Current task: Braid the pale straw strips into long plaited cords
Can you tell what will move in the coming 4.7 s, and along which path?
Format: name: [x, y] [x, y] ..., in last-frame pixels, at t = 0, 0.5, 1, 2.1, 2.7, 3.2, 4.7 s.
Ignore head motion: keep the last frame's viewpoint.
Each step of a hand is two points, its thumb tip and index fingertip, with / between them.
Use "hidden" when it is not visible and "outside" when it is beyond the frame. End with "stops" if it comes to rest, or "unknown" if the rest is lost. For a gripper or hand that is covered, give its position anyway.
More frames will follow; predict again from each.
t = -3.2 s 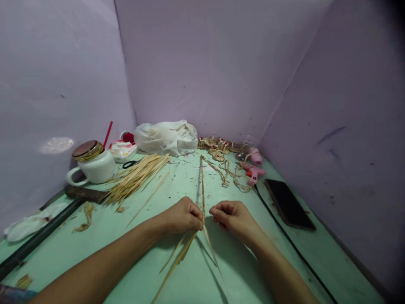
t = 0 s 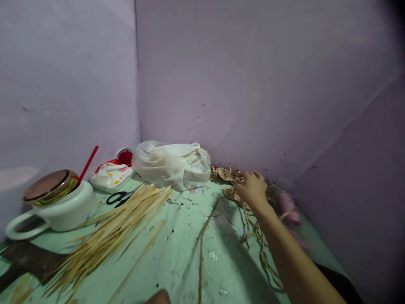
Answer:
braided straw cord: [224, 221] [180, 219] [219, 205] [212, 209] [217, 209] [212, 197] [217, 199]
right hand: [234, 184]/[234, 179] [205, 228]/[205, 235] [219, 209]/[220, 216] [213, 220]/[216, 225] [223, 206]/[221, 207] [217, 192]/[214, 195] [238, 209]/[232, 207]

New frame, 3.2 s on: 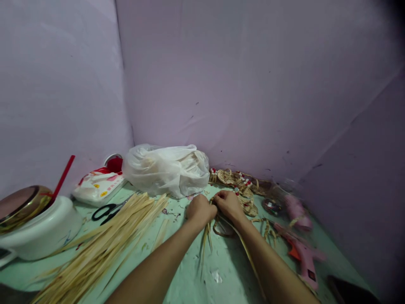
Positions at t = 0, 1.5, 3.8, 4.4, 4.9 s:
right hand: [217, 197]/[214, 201] [241, 217]/[234, 215] unknown

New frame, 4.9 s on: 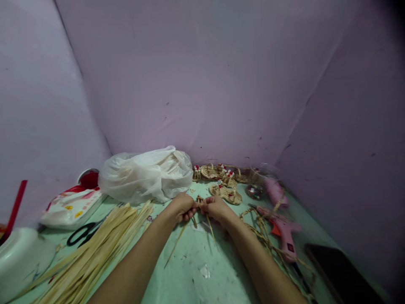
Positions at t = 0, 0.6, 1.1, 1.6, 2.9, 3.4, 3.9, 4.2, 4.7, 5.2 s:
right hand: [201, 207]/[201, 212] [203, 210]/[206, 212] [202, 219]/[198, 217] [198, 209]/[197, 208] [203, 210]/[202, 212] [206, 214]/[203, 214] [201, 213]/[204, 215] [201, 218]/[203, 220] [208, 205]/[207, 206] [201, 212]/[204, 216]

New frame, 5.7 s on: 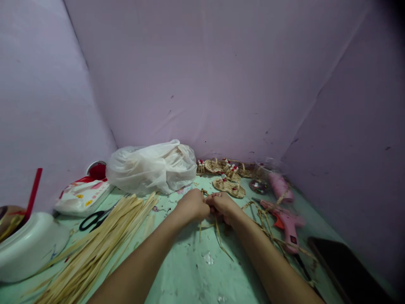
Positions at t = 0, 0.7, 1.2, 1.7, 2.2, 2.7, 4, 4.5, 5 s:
pale straw strip: [148, 227] hidden hidden hidden hidden hidden [185, 218] [187, 219] [184, 230]
left hand: [206, 213]/[205, 215] [203, 201]/[205, 203] [204, 206]/[203, 207] [202, 205]/[199, 205] [202, 205]/[200, 205] [198, 209]/[199, 211] [188, 201]/[190, 205] [199, 204]/[200, 206] [201, 207]/[201, 210]

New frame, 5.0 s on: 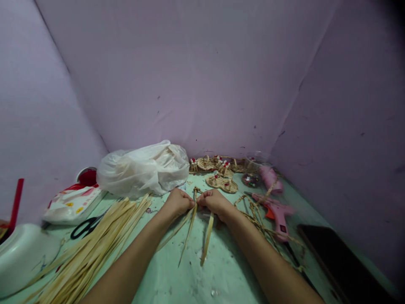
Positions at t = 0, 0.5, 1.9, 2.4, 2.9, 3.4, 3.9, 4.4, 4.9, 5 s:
pale straw strip: [177, 229] [160, 234] [222, 246] [223, 247] [222, 246] [223, 247] [228, 248] [227, 242] [229, 239] [230, 239]

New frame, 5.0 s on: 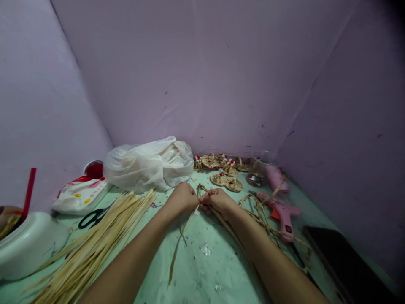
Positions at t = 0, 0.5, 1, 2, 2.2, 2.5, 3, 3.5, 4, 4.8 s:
pale straw strip: [234, 236] [237, 244] [240, 240] [225, 232] [209, 237] [186, 242] [194, 247] [201, 250] stops
pale straw strip: hidden hidden hidden hidden hidden hidden hidden hidden [131, 226] [167, 238]
left hand: [196, 204]/[195, 206] [203, 213]/[203, 213] [203, 201]/[205, 203] [200, 203]/[195, 204] [198, 202]/[192, 203] [198, 201]/[191, 202] [199, 205]/[198, 206] [191, 204]/[189, 208] [147, 206]/[145, 200] [188, 215]/[189, 216]
right hand: [202, 202]/[202, 202] [205, 204]/[203, 203] [204, 203]/[205, 201] [203, 210]/[202, 211] [203, 210]/[202, 213] [201, 199]/[200, 201] [201, 205]/[204, 207] stops

